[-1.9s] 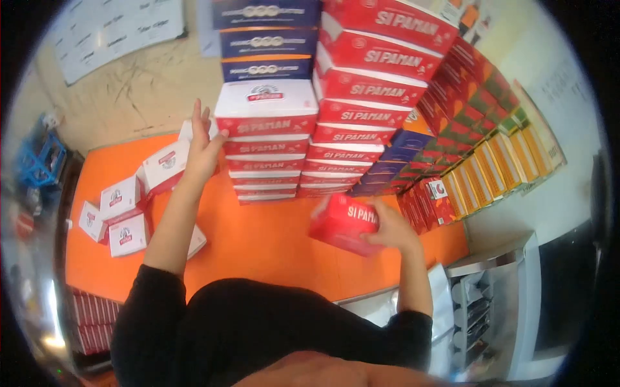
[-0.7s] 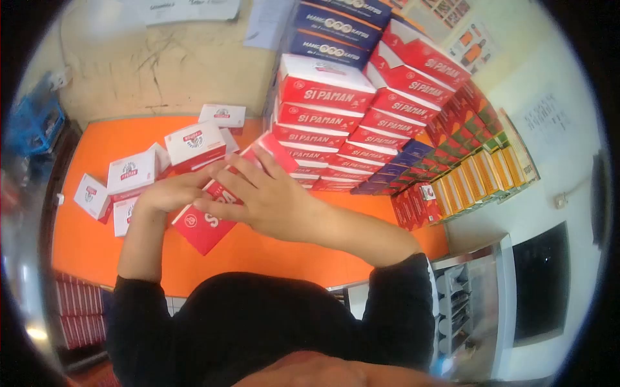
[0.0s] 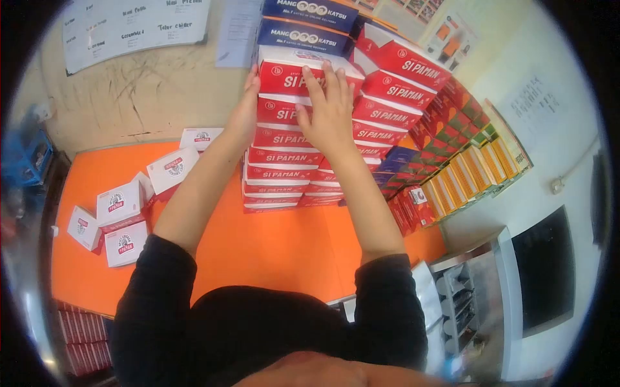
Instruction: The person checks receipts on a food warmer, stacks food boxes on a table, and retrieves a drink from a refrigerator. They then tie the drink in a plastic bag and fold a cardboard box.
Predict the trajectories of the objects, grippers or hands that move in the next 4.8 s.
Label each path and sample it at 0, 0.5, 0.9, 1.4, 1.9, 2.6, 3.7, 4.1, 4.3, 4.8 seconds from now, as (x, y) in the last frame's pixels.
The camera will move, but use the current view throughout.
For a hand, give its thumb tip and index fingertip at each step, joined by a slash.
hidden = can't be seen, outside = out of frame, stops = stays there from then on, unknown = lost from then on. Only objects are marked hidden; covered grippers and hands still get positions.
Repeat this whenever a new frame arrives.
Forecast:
red and white Si Paman food box: (172, 170) (172, 170) (183, 170) (175, 108) (321, 50) (317, 48) stops
red and white Si Paman food box: (198, 177) (198, 177) (198, 177) hidden hidden (199, 175) (160, 112) outside (311, 13) (323, 5)
left hand: (253, 73)/(259, 64) (229, 105)/(224, 91) (175, 192)/(174, 152) (177, 129)/(171, 100) (273, 43)/(266, 20) (208, 156)/(190, 134) (198, 190)/(171, 141) (225, 80)/(209, 21) (177, 164)/(170, 138) (139, 229)/(122, 210)
right hand: (300, 105)/(305, 68) (292, 115)/(303, 78) (257, 197)/(242, 175) (220, 161)/(243, 59) (330, 84)/(330, 49) (319, 156)/(325, 128) (173, 224)/(174, 107) outside (317, 28)/outside (292, 18)/outside

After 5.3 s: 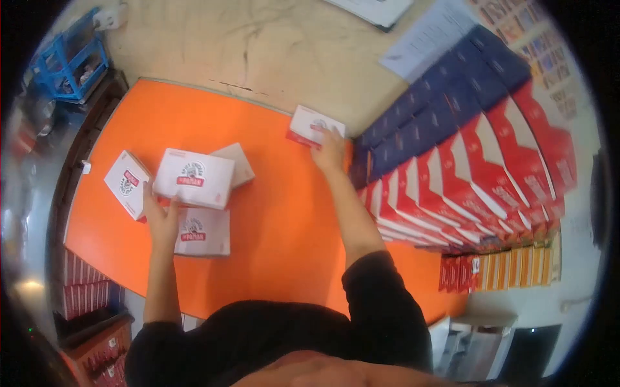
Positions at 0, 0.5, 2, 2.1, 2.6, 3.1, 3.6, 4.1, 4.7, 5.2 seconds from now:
red and white Si Paman food box: (315, 128) (225, 115) stops
red and white Si Paman food box: (194, 178) (205, 176) (340, 147) stops
red and white Si Paman food box: (235, 164) (235, 164) (323, 129) (342, 125) (355, 131) stops
red and white Si Paman food box: (201, 232) (201, 232) (201, 232) (201, 232) (201, 232) (301, 144) (367, 139) stops
red and white Si Paman food box: (130, 183) (130, 183) (130, 183) (130, 183) (130, 183) (130, 183) (130, 183) (144, 193) (372, 106) (366, 104)
left hand: (174, 196)/(153, 177) (172, 177)/(168, 170) (308, 147)/(331, 120) (328, 140)/(349, 122) (225, 217)/(250, 172) (291, 160)/(321, 130) (328, 125)/(342, 102) (160, 191)/(136, 168) (352, 110)/(374, 93) (370, 127)/(383, 112)
right hand: (314, 142)/(321, 125) (257, 146)/(270, 125) (312, 254)/(317, 240) stops

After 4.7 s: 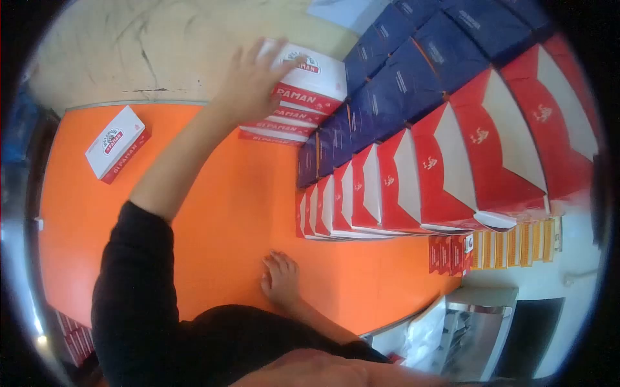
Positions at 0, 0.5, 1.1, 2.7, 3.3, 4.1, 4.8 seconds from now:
red and white Si Paman food box: hidden hidden hidden outside (381, 383) (260, 169) (251, 239)
left hand: (272, 87)/(299, 56) (307, 105)/(321, 80) (312, 92)/(325, 75) (336, 355)/(346, 338) (365, 380)/(353, 358) (190, 143)/(186, 123) (290, 80)/(297, 68)
right hand: (268, 272)/(267, 256) (267, 272)/(267, 256) (267, 272)/(267, 256) (391, 386)/(409, 382) outside/(397, 375) (316, 332)/(328, 316) (321, 330)/(328, 317)

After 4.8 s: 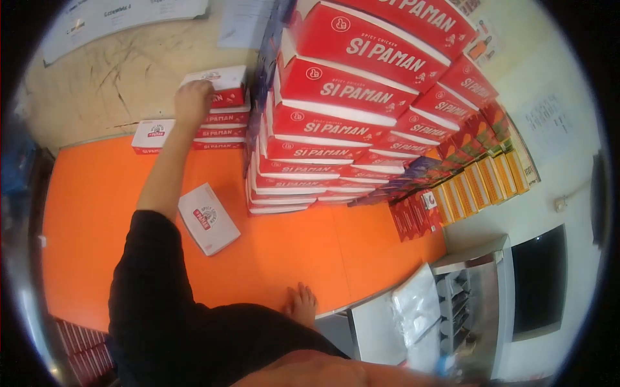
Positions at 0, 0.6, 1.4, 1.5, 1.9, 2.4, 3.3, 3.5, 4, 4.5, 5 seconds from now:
red and white Si Paman food box: (215, 86) outside outside outside outside (295, 379) (221, 90) stops
left hand: (208, 93)/(210, 84) outside outside outside outside outside/(306, 341) (219, 98)/(228, 79) (219, 99)/(228, 77) (190, 82)/(202, 84) (185, 216)/(220, 189) (196, 240)/(226, 216)
right hand: (288, 302)/(291, 288) outside outside outside outside (333, 384)/(339, 378) (270, 284)/(270, 271) stops

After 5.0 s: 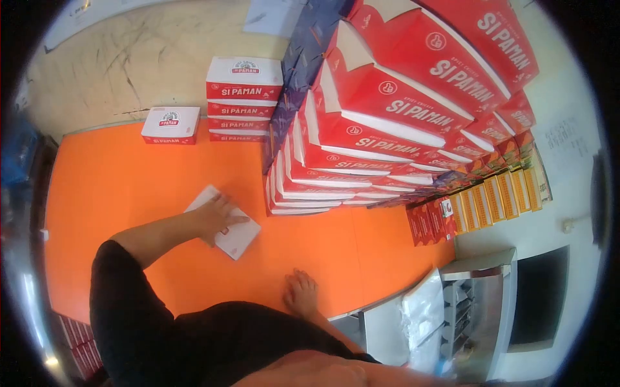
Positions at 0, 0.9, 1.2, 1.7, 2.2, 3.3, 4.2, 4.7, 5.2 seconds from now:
red and white Si Paman food box: (223, 223) (254, 59) (359, 261) hidden hidden hidden hidden hidden hidden
left hand: (212, 241)/(246, 217) (250, 71)/(267, 42) outside outside (394, 369)/(395, 367) (423, 371)/(427, 361) outside outside outside
right hand: (287, 287)/(289, 273) (289, 289)/(291, 275) (289, 288)/(291, 275) (354, 326)/(356, 316) outside outside outside outside outside

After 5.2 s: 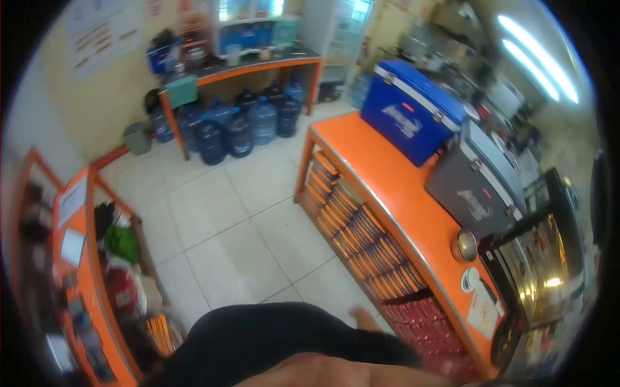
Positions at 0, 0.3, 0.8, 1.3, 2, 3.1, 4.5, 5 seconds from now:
glass refrigerator door: (347, 39) (347, 39) (347, 39) (347, 39) (344, 32) (390, 32) hidden hidden
plastic cup of yellow drink: hidden hidden hidden hidden hidden (340, 1) (340, 48) (308, 58)
left hand: (198, 332)/(199, 333) (195, 244)/(196, 248) (239, 116)/(238, 119) (274, 84)/(271, 89) (331, 26)/(327, 26) (343, 0)/outside (343, 48)/(336, 47) (309, 57)/(305, 59)
right hand: (351, 305)/(354, 302) (302, 151)/(302, 148) (327, 141)/(336, 134) (329, 70)/(330, 67) (363, 88)/(364, 91) (381, 42)/(382, 44) (317, 40)/(318, 38) (288, 80)/(284, 81)

